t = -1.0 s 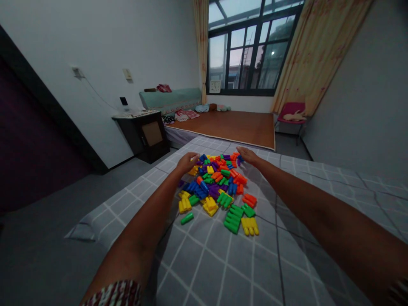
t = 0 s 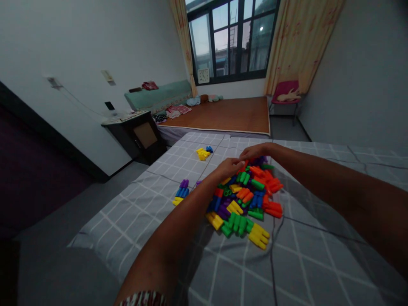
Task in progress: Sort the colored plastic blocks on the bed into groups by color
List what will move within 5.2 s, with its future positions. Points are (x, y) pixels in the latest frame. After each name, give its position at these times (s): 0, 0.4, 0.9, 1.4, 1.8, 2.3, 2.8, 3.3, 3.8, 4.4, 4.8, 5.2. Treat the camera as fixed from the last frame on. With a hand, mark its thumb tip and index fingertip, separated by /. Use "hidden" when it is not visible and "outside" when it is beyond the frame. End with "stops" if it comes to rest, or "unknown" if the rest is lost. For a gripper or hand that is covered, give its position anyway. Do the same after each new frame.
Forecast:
pile of colored plastic blocks: (245, 196) (273, 203) (265, 201) (274, 206) (285, 214) (288, 209) (288, 209) (288, 209) (288, 209) (288, 209) (283, 211) (310, 217)
yellow block: (203, 154) (203, 154) (203, 154) (203, 154) (201, 153) (205, 153) (199, 149) (206, 149) (240, 165) hidden hidden hidden
left hand: (244, 163)/(243, 168) (282, 173)/(283, 170) (173, 180)/(172, 173) (169, 179)/(169, 172) (203, 154)/(199, 145) (207, 148)/(207, 145) (229, 157)/(229, 151) (211, 152)/(210, 151) (240, 173)/(242, 162) (188, 228)/(196, 217) (241, 222)/(239, 203) (340, 223)/(336, 207)
right hand: (238, 163)/(242, 165) (293, 172)/(300, 176) (178, 209)/(175, 200) (235, 211)/(231, 209) (286, 176)/(274, 177) (332, 170)/(323, 167) (271, 156)/(268, 155) (269, 162)/(262, 159) (273, 170)/(267, 167) (355, 197)/(340, 196) (324, 255)/(303, 217) (356, 225)/(337, 202)

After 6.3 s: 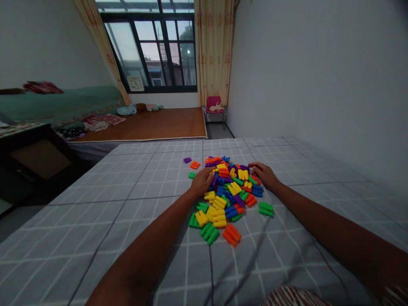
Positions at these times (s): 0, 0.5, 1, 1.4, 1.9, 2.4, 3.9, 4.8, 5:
yellow block: (243, 174) (242, 175) (268, 154) stops
yellow block: hidden hidden hidden hidden hidden hidden hidden (251, 150) (273, 146)
left hand: (214, 174)/(216, 169) (212, 174)/(215, 169) (211, 173)/(213, 169) (210, 173)/(213, 169) (210, 173)/(213, 169) (211, 174)/(214, 169) (228, 175)/(231, 173) (229, 171)/(231, 169) (225, 169)/(226, 167)
right hand: (253, 169)/(248, 167) (251, 180)/(242, 175) (270, 157)/(267, 154) (269, 154)/(268, 155) (263, 158)/(264, 152) (228, 167)/(219, 165) (267, 153)/(265, 150) (253, 154)/(249, 150) (270, 148)/(269, 144)

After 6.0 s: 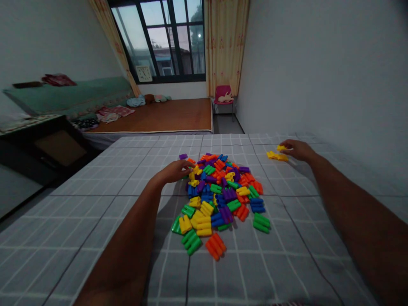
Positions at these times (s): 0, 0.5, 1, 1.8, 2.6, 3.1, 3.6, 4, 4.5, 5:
yellow block: (272, 156) (272, 156) (261, 151) (264, 155) (264, 155) (264, 155) (264, 155) (264, 155) (264, 155) hidden
yellow block: (282, 148) (275, 149) (275, 150) (277, 151) (275, 156) (275, 156) (275, 156) (275, 156) hidden hidden
yellow block: hidden hidden hidden hidden hidden hidden hidden (224, 169) (272, 151) (264, 153)
left hand: (193, 171)/(195, 169) (197, 172)/(198, 169) (197, 172)/(198, 169) (197, 174)/(198, 172) (195, 172)/(196, 168) (196, 175)/(198, 168) (207, 163)/(207, 168) (219, 165)/(218, 169) (207, 164)/(206, 164) (197, 165)/(198, 164)
right hand: (280, 151)/(280, 148) (273, 153)/(269, 149) (262, 156)/(262, 149) (274, 157)/(272, 151) (276, 162)/(275, 153) (255, 155)/(251, 147) (211, 172)/(200, 159) (227, 175)/(220, 159) (273, 154)/(269, 148) (267, 156)/(264, 150)

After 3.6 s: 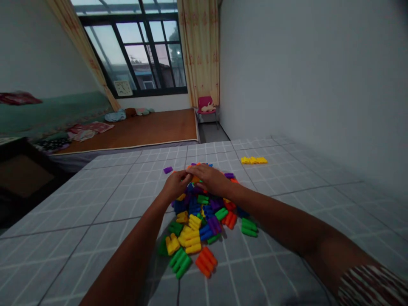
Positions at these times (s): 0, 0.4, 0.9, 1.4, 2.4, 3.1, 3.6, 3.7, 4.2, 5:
yellow block: hidden (209, 179) (253, 156) (246, 158) stops
yellow block: hidden hidden hidden hidden (198, 184) (262, 153) (257, 158) stops
purple block: hidden hidden hidden hidden hidden hidden hidden hidden (209, 176) (278, 159)
left hand: (192, 175)/(193, 180) (203, 176)/(203, 180) (191, 176)/(191, 176) (181, 178)/(183, 177) (200, 178)/(199, 175) (197, 181)/(198, 180) (199, 187)/(203, 184) (202, 192)/(205, 189) (208, 180)/(208, 178) (211, 189)/(212, 188)
right hand: (196, 184)/(184, 172) (212, 185)/(203, 170) (254, 158)/(250, 153) (249, 161)/(246, 155) (202, 186)/(192, 175) (256, 156)/(254, 149) (258, 154)/(254, 147) (253, 154)/(248, 149) (214, 185)/(207, 169) (277, 159)/(275, 155)

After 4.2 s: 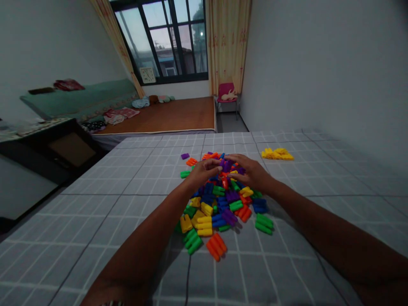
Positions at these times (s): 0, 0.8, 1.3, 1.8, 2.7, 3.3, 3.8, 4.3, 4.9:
purple block: (226, 166) (308, 156) stops
purple block: hidden hidden hidden hidden hidden (245, 169) (245, 168) (318, 148) (313, 156)
left hand: (225, 169)/(225, 167) (227, 178)/(228, 178) (228, 179)/(229, 179) (227, 179)/(228, 179) (224, 180)/(227, 181) (203, 178)/(206, 175) (204, 177)/(207, 177) (203, 175)/(206, 175) (203, 175)/(207, 167)
right hand: (230, 175)/(224, 158) (306, 156)/(303, 151) (311, 157)/(306, 149) (301, 159)/(305, 151) (302, 157)/(304, 149) (237, 160)/(232, 159) (248, 170)/(240, 161) (316, 150)/(318, 148) (318, 149)/(317, 151)

